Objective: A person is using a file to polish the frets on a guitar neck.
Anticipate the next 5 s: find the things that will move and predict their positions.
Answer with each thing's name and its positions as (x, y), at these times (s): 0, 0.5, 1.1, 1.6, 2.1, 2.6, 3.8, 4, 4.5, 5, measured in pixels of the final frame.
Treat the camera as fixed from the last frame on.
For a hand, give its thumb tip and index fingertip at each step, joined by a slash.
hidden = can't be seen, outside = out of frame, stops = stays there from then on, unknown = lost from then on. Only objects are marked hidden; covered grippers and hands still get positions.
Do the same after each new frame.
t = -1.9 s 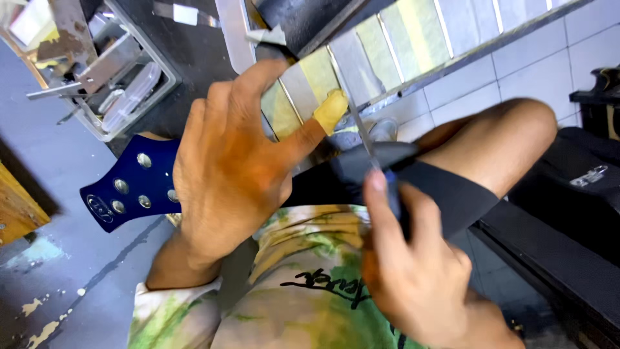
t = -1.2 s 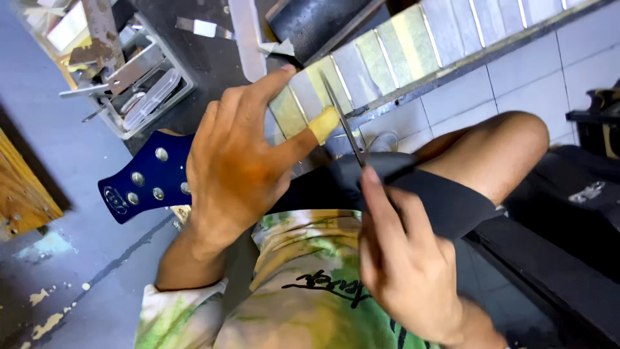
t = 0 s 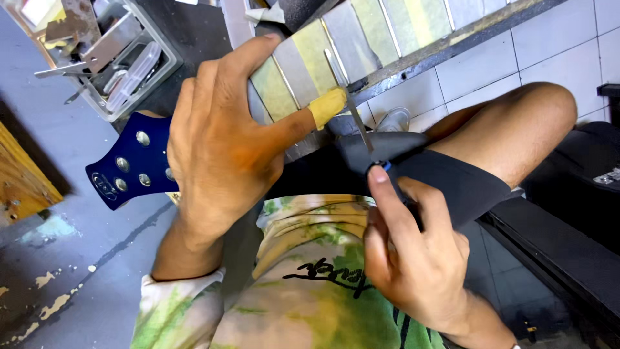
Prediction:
metal file with blue and black handle: (372, 153) (377, 172) (383, 165) (353, 107) (419, 132) (418, 114) (408, 115) (419, 137) (454, 126) (422, 113)
left hand: (297, 116)/(274, 46) (307, 111)/(269, 41) (315, 102)/(272, 50) (309, 111)/(272, 51) (351, 82)/outside (351, 92)/(352, 38) (372, 70)/(317, 15) (361, 78)/(316, 13) (347, 83)/(318, 9) (311, 101)/(367, 74)
right hand: (388, 210)/(376, 174) (391, 211)/(372, 189) (399, 209)/(394, 177) (365, 175)/(367, 126) (430, 186)/(438, 152) (435, 177)/(442, 134) (414, 175)/(416, 134) (429, 191)/(438, 148) (465, 183)/(477, 127) (436, 166)/(437, 118)

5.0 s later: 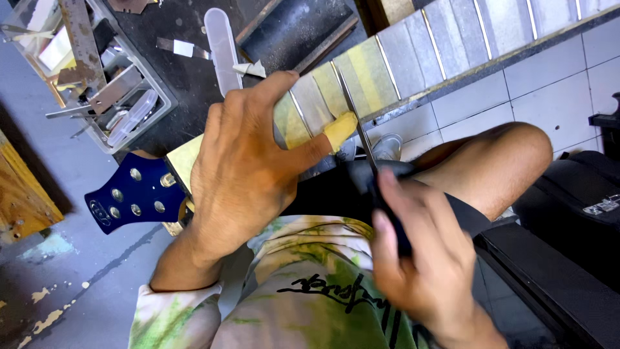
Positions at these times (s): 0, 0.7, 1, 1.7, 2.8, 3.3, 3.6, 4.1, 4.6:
metal file with blue and black handle: (373, 170) (389, 193) (350, 117) (368, 156) (386, 191) (371, 163) (388, 193) (359, 135) (352, 118)
guitar neck with taped fretboard and blue headstock: (312, 105) (310, 103) (304, 94) (305, 96) stops
left hand: (283, 151)/(328, 132) (289, 147)/(320, 124) (300, 126)/(313, 107) (290, 123)/(335, 98) (304, 128)/(327, 114) (295, 140)/(331, 121) (304, 134)/(325, 121) (315, 135)/(316, 118) (285, 134)/(326, 127)
right hand: (385, 216)/(385, 175) (409, 238)/(406, 187) (371, 181)/(370, 124) (383, 209)/(381, 159) (403, 231)/(397, 190) (384, 217)/(386, 170) (410, 233)/(403, 193) (380, 197)/(384, 148) (362, 182)/(368, 128)

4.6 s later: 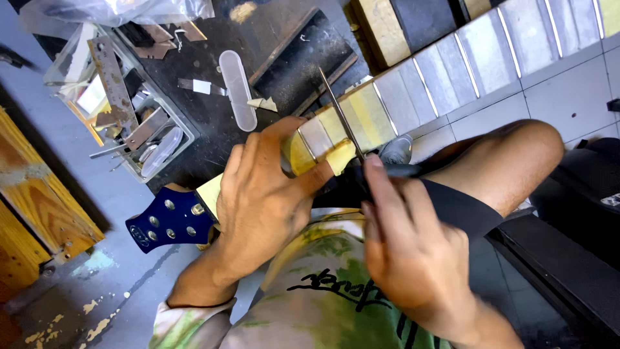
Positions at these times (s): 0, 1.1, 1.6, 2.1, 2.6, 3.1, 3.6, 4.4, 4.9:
metal file with blue and black handle: (358, 150) (369, 175) (383, 198) (384, 203) (383, 205) (374, 191) (359, 156) (361, 177) (365, 179)
left hand: (300, 169)/(335, 164) (328, 174)/(314, 142) (329, 174)/(329, 169) (313, 174)/(322, 174) (314, 174)/(331, 158) (314, 177)/(337, 153) (307, 173)/(335, 151) (301, 168)/(333, 147) (309, 166)/(336, 148)
right hand: (371, 207)/(373, 159) (378, 223)/(377, 186) (405, 243)/(401, 200) (401, 250)/(384, 216) (394, 252)/(391, 219) (393, 250)/(371, 198) (373, 221)/(366, 168) (397, 249)/(363, 188) (378, 243)/(369, 189)

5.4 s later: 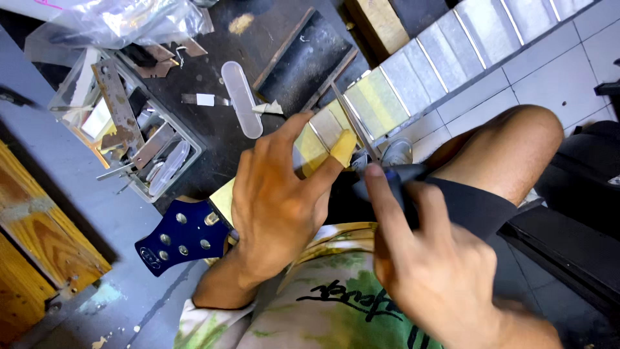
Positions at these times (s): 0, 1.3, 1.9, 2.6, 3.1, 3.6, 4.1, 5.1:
metal file with blue and black handle: (375, 160) (378, 137) (401, 193) (367, 138) (394, 180) (400, 192) (365, 134) (405, 190)
left hand: (329, 160)/(338, 151) (323, 174)/(338, 153) (314, 165)/(351, 147) (322, 165)/(340, 156) (334, 176)/(318, 122) (320, 168)/(350, 149) (336, 163)/(304, 112) (323, 165)/(339, 157)
right hand: (398, 224)/(374, 167) (400, 205)/(386, 151) (410, 237)/(403, 205) (384, 200)/(379, 157) (424, 234)/(396, 196) (427, 246)/(403, 205) (387, 198)/(376, 145) (421, 231)/(418, 201)

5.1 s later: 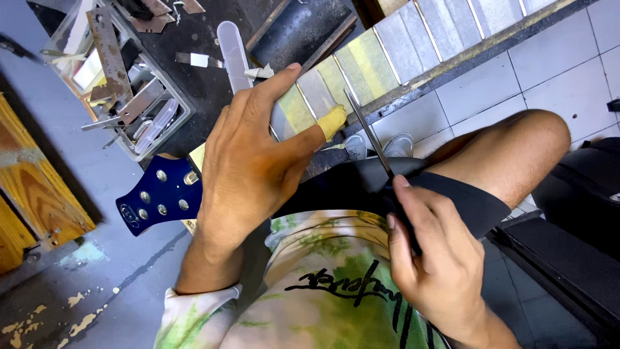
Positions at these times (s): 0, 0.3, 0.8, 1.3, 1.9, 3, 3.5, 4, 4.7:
metal file with blue and black handle: (387, 171) (391, 181) (388, 173) (419, 154) (396, 183) (363, 117) (365, 101) (429, 155) (410, 172)
left hand: (308, 138)/(323, 128) (295, 136)/(333, 108) (286, 132)/(336, 109) (321, 130)/(326, 119) (331, 134)/(302, 85) (326, 129)/(298, 79) (313, 136)/(336, 116) (355, 123)/(309, 64) (284, 162)/(248, 142)
right hand: (399, 214)/(399, 181) (403, 221)/(399, 196) (397, 217)/(399, 184) (436, 199)/(442, 156) (420, 224)/(406, 198) (379, 178)/(369, 125) (389, 160)/(385, 113) (443, 201)/(455, 159) (426, 221)/(432, 177)

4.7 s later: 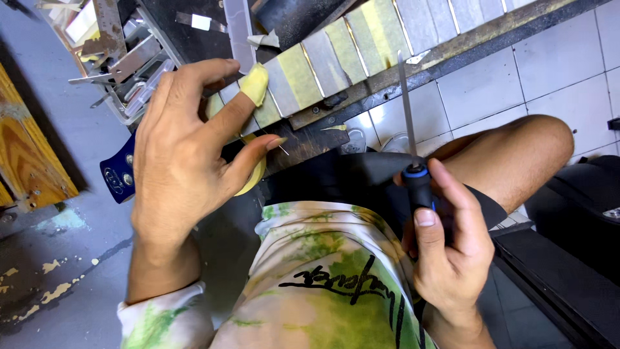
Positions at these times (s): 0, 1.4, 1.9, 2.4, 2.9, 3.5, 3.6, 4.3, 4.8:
metal file with blue and black handle: (414, 157) (370, 86) (382, 78) (363, 164) (354, 178) (327, 105) (342, 142) (327, 104) (352, 119)
guitar neck with taped fretboard and blue headstock: (320, 68) (325, 60) (324, 61) (303, 78) (306, 79) (308, 70) (308, 68) (307, 70) (310, 78)
left hand: (283, 132)/(246, 107) (290, 107)/(325, 84) (304, 99)/(318, 88) (285, 134)/(279, 121) (291, 115)/(273, 66) (300, 100)/(273, 63) (300, 99)/(272, 64) (298, 118)/(310, 88) (300, 109)/(278, 66)
right hand: (426, 208)/(436, 164) (377, 159)/(382, 92) (384, 142)/(397, 76) (374, 216)/(385, 171) (368, 224)/(365, 195) (344, 172)/(333, 119) (358, 198)/(351, 153) (345, 172)/(336, 120) (365, 171)/(372, 124)

